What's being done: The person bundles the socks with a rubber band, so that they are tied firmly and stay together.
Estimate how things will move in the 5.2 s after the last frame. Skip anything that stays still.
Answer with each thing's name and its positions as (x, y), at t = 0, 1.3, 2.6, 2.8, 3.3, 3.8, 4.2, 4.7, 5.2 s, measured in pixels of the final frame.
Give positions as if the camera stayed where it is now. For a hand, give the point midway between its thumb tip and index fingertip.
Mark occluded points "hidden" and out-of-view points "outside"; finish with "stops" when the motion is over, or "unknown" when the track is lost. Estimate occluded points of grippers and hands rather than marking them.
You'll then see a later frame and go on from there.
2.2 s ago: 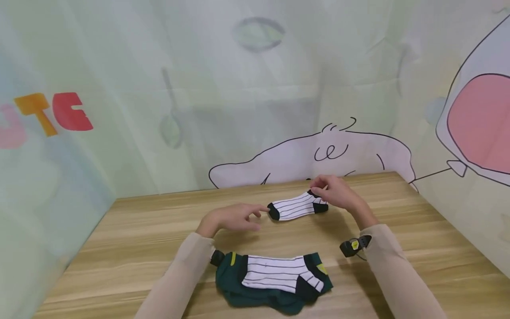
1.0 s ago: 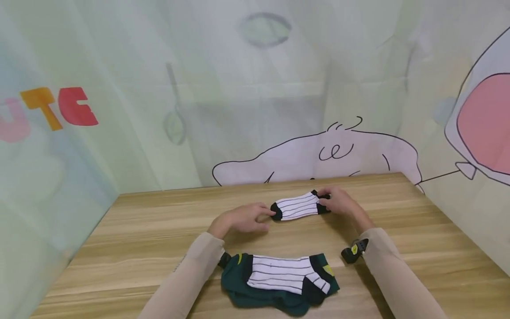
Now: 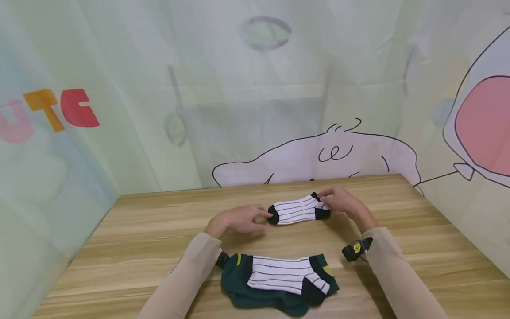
white striped sock with black toe and heel: (297, 211) (292, 210) (287, 216) (285, 218) (283, 222) (282, 230) (284, 241) (286, 255) (285, 267)
left hand: (261, 222) (253, 218) (244, 223) (241, 224) (238, 229) (233, 235) (235, 241) (234, 249) (232, 257)
right hand: (309, 197) (310, 197) (305, 207) (304, 210) (305, 214) (305, 222) (310, 231) (314, 247) (317, 261)

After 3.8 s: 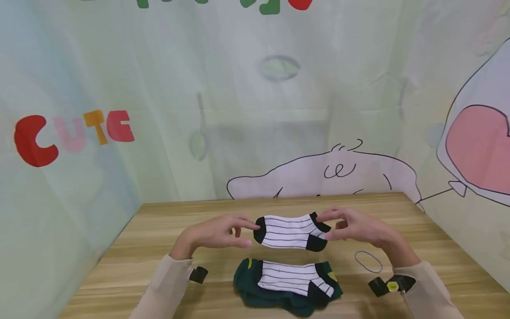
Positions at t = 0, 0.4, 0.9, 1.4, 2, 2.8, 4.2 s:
white striped sock with black toe and heel: (290, 232) (292, 241) (293, 254) (292, 264) (293, 270) (293, 275) (293, 275)
left hand: (247, 235) (248, 240) (247, 247) (245, 254) (244, 260) (246, 267) (246, 269)
right hand: (310, 227) (315, 234) (318, 248) (321, 260) (320, 268) (319, 273) (317, 269)

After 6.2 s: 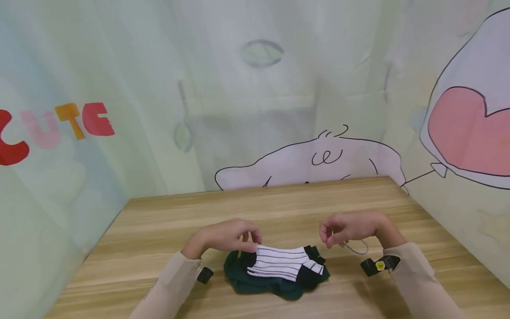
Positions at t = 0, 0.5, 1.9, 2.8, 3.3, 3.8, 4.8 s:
left hand: (250, 245) (263, 241) (289, 244) (294, 249) (296, 248) (293, 251) (289, 258)
right hand: (316, 243) (318, 235) (329, 229) (334, 232) stops

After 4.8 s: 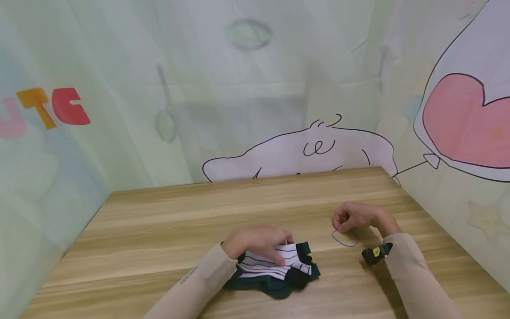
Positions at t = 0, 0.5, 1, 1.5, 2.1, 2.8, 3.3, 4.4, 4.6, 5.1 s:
white striped sock with black toe and heel: (272, 264) (272, 265) (272, 264) (273, 266) (273, 264) (267, 255) (264, 252) (263, 240) (260, 237) (257, 231)
stack of green and striped socks: (272, 270) (272, 271) (272, 271) (273, 272) (273, 270) (266, 260) (263, 255) (260, 244) (258, 242) (256, 235)
thin blue rubber band: (345, 237) (344, 238) (345, 239) (345, 239) (345, 238) (338, 234) (329, 225) (320, 201) (316, 200) (313, 195)
left hand: (278, 253) (280, 253) (281, 252) (284, 252) (288, 245) (284, 232) (278, 229) (269, 217) (267, 214) (263, 206)
right hand: (327, 228) (327, 229) (327, 228) (327, 228) (325, 227) (321, 220) (317, 217) (308, 191) (306, 189) (302, 186)

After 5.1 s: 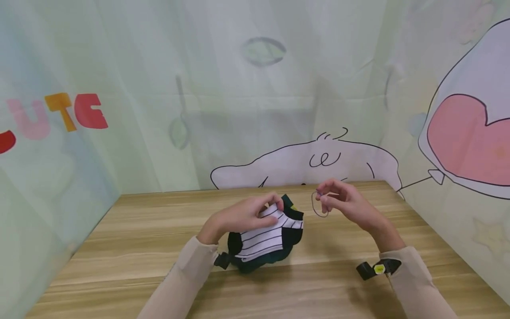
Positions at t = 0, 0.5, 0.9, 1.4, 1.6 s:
white striped sock with black toe and heel: (265, 237) (264, 227) (259, 220) (252, 213) (248, 210)
stack of green and striped socks: (264, 240) (264, 230) (260, 222) (253, 215) (249, 212)
thin blue rubber band: (320, 204) (312, 200) (303, 192) (293, 181) (288, 178)
left hand: (271, 212) (266, 202) (260, 196) (251, 189) (247, 185)
right hand: (309, 194) (304, 193) (294, 186) (283, 174) (278, 171)

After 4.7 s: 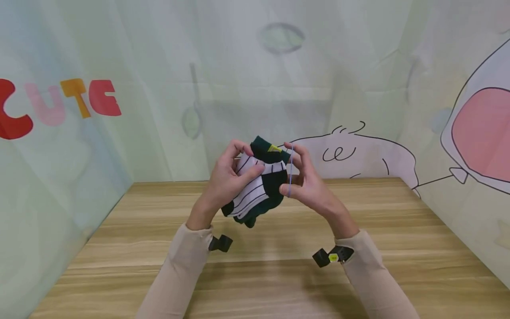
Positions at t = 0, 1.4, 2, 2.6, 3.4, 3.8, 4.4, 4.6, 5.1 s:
white striped sock with black toe and heel: (254, 189) (260, 205) (258, 210) (257, 210) (257, 205) (258, 202) (263, 195) (266, 194) (264, 201)
stack of green and striped socks: (256, 190) (261, 205) (261, 209) (259, 209) (260, 205) (261, 202) (266, 196) (268, 194) (266, 201)
thin blue rubber band: (290, 171) (280, 177) (280, 183) (275, 192) (269, 181) (269, 179) (271, 177) (273, 177) hidden
left hand: (247, 162) (267, 182) (268, 184) (268, 182) (262, 174) (260, 172) (259, 172) (261, 173) (269, 177)
right hand: (272, 163) (261, 174) (260, 180) (259, 186) (266, 181) (269, 170) (277, 164) (280, 162) (271, 170)

